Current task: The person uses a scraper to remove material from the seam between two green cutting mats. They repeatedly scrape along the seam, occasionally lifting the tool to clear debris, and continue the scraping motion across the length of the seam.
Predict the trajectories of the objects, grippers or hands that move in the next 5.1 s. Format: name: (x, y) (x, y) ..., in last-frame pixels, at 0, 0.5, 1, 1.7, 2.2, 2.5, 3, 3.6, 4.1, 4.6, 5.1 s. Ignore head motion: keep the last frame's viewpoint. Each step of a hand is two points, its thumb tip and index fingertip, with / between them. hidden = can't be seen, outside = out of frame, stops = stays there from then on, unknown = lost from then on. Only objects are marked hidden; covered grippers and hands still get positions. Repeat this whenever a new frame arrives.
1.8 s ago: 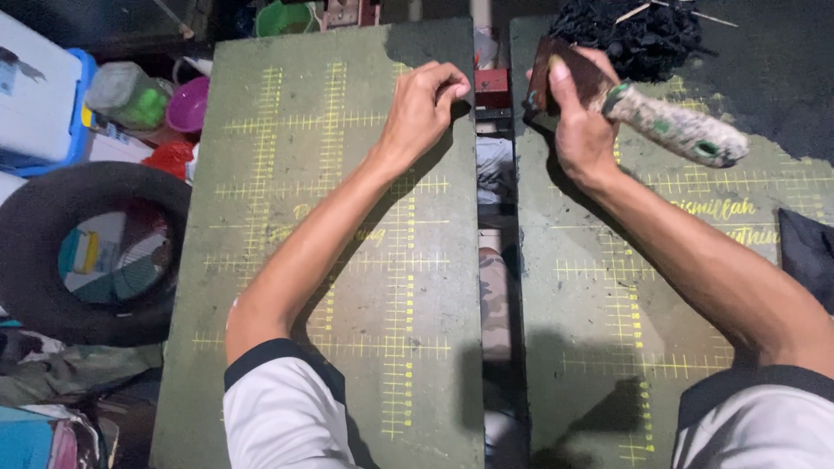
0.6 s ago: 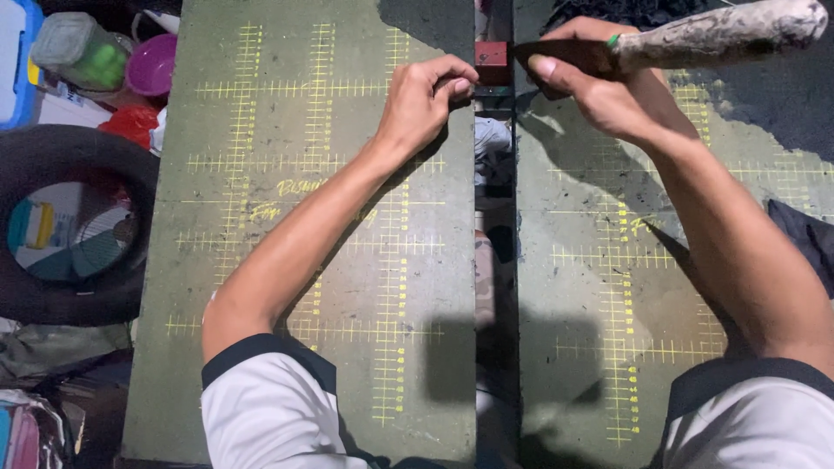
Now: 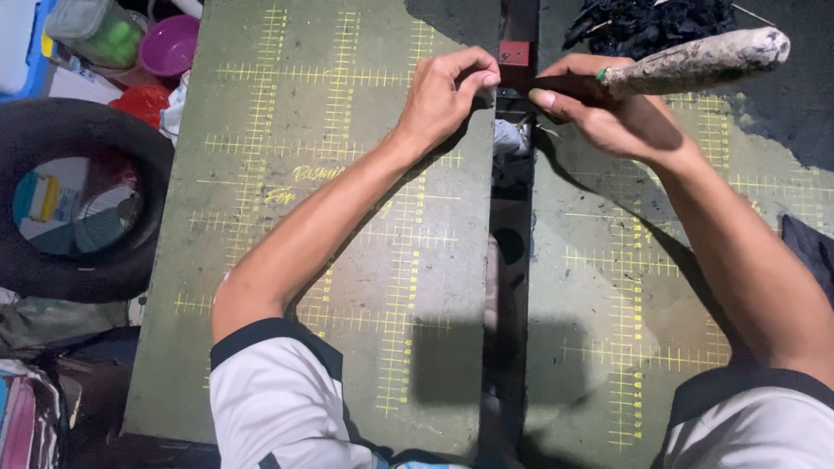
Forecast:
paint-stained scraper with white handle: (645, 76) (638, 76) (631, 80) (627, 82) (632, 83) (636, 82) (632, 85) (633, 86) (642, 90) (763, 50) (756, 67)
left hand: (495, 71)/(497, 81) (509, 76)/(493, 82) (508, 76)/(500, 76) (487, 53)/(487, 66) (482, 53)/(487, 63) (497, 62)/(492, 73) (496, 70)/(504, 69) (513, 69)/(499, 78) (505, 71)/(503, 70) (540, 61)/(551, 40) (595, 29)/(603, 39)
right hand: (536, 96)/(539, 98) (537, 94)/(542, 94) (534, 92)/(539, 93) (532, 88)/(535, 90) (532, 89)/(539, 90) (535, 88)/(539, 86) (538, 89)/(542, 90) (536, 90)/(539, 88) (545, 79)/(546, 75) (642, 1)/(646, 4) (637, 14)/(641, 14)

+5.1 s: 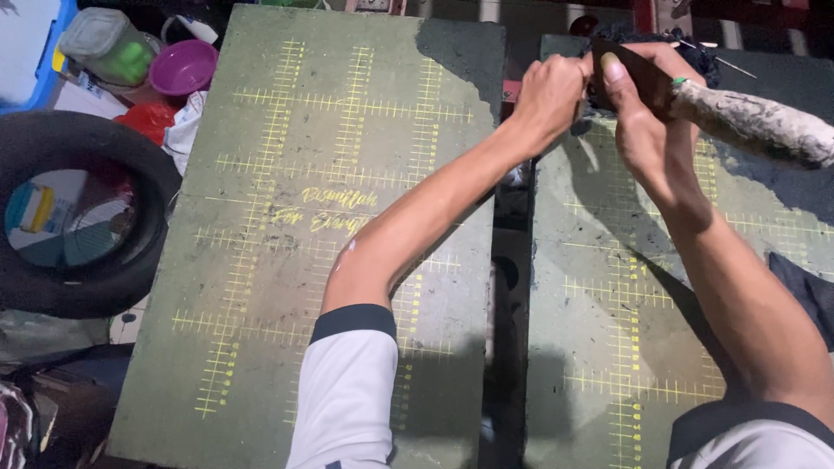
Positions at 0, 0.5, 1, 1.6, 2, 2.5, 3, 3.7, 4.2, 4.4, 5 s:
paint-stained scraper with white handle: (710, 108) (708, 110) (698, 114) (558, 181) (546, 180) (527, 185) (533, 179) (531, 178) (529, 173) (529, 165) (529, 162)
left hand: (576, 70)/(584, 79) (588, 80)/(584, 75) (555, 141)/(559, 86) (489, 199)/(462, 135) (478, 196)/(457, 151) (488, 143)/(468, 83) (489, 144)/(469, 83) (488, 146)/(469, 85) (489, 139)/(468, 80) (487, 136)/(472, 79) unknown
right hand: (609, 60)/(613, 60) (610, 61)/(612, 62) (597, 68)/(601, 69) (500, 149)/(494, 134) (516, 155)/(514, 119) (505, 145)/(501, 126) (496, 153)/(504, 125) (498, 145)/(498, 125) (500, 139)/(501, 129) (500, 136)/(497, 119) (503, 131)/(501, 115)

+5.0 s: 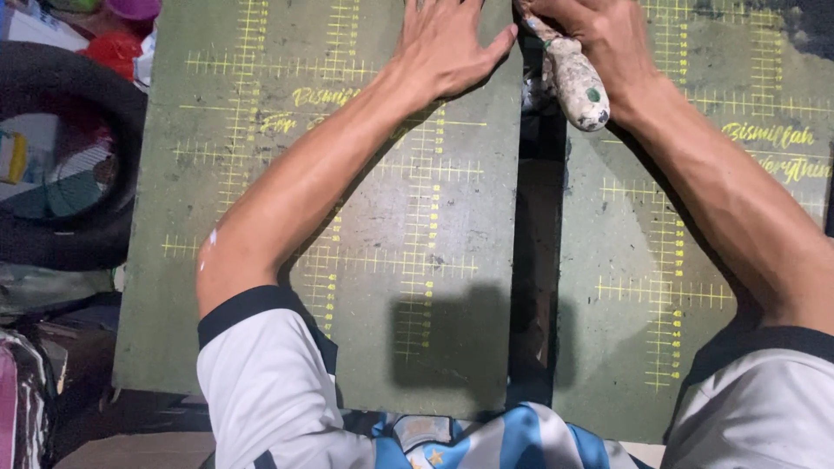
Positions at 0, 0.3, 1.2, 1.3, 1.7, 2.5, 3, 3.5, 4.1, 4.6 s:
paint-stained scraper with white handle: (566, 60) (565, 63) (520, 167) (518, 196) (516, 226) (492, 133) (473, 161) (465, 164) (467, 170) (465, 181)
right hand: (535, 21)/outside (536, 26)/outside (537, 110)/(527, 87) (531, 123)/(522, 110) (522, 170)/(499, 154) (502, 195)/(528, 191) (490, 218)/(494, 210) (489, 215)/(483, 209) (490, 216)/(481, 211) (493, 229)/(491, 223)

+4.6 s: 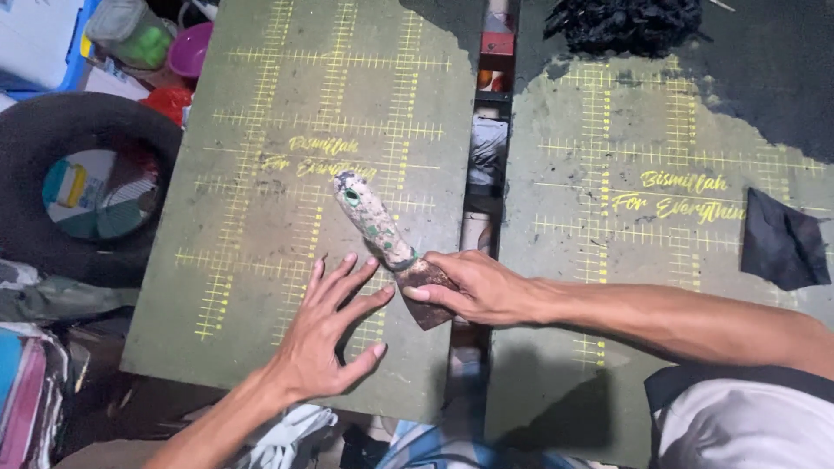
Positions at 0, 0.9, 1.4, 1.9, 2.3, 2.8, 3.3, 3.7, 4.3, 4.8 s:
paint-stained scraper with white handle: (396, 251) (618, 229) (602, 272) (603, 265) (596, 260) (604, 258) (598, 262) (603, 262) (600, 261) (596, 262)
left hand: (382, 345)/(393, 292) (503, 237)/(476, 225) (483, 214)/(470, 222) (494, 266)/(475, 232) stops
right hand: (415, 296)/(423, 288) (565, 240)/(531, 223) (537, 247)/(516, 246) (552, 261)/(509, 247) (529, 251)/(507, 244) (537, 252)/(516, 245) (531, 252)/(514, 243) (537, 261)/(514, 245) (533, 254)/(512, 244) (529, 255)/(510, 243)

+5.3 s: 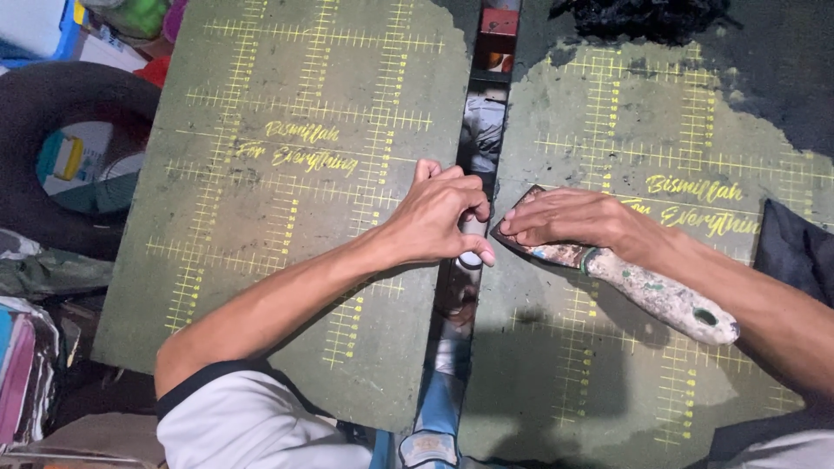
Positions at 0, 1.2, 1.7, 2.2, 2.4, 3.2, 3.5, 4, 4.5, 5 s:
paint-stained scraper with white handle: (612, 268) (605, 266) (601, 262) (602, 258) (592, 258) (600, 244) (595, 242) (604, 243) (599, 234) (605, 242)
left hand: (493, 263)/(477, 226) (492, 269)/(479, 202) (514, 273)/(478, 214) (509, 342)/(502, 302) (512, 346)/(496, 305) (515, 344)/(490, 302) (515, 343)/(491, 301) (516, 342)/(491, 302) (517, 336)/(492, 300) (522, 324)/(492, 292)
right hand: (537, 264)/(518, 247) (538, 253)/(520, 230) (526, 250)/(515, 229) (536, 232)/(515, 222) (534, 237)/(515, 224) (534, 229)/(518, 206) (533, 212)/(516, 202) (536, 214)/(521, 206) (530, 207)/(518, 195) (539, 222)/(524, 204)

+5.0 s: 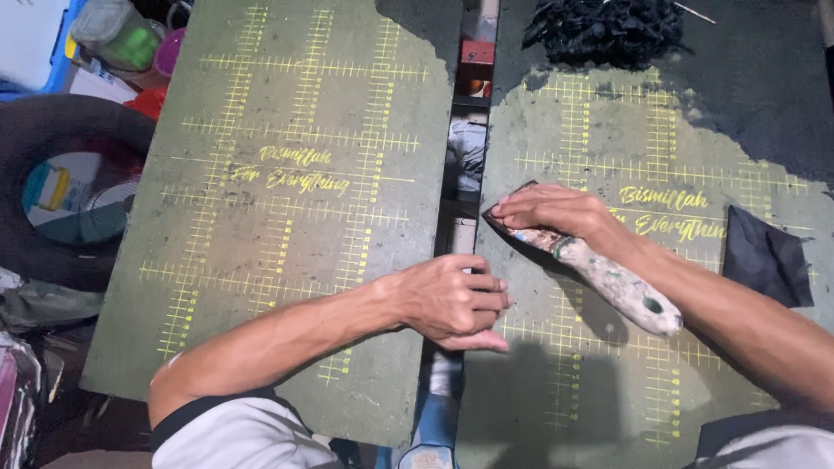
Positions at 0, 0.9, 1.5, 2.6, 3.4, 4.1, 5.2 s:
paint-stained scraper with white handle: (584, 261) (583, 273) (584, 272) (586, 285) (573, 257) (577, 248) (586, 242)
left hand: (509, 344)/(479, 314) (493, 295)/(469, 287) (487, 295)/(465, 289) (486, 300)/(467, 291) stops
right hand: (520, 243)/(506, 227) (517, 255)/(503, 239) (521, 255)/(498, 244) (514, 272)/(495, 261) (515, 250)/(495, 228) (515, 232)/(500, 220) (521, 235)/(510, 215)

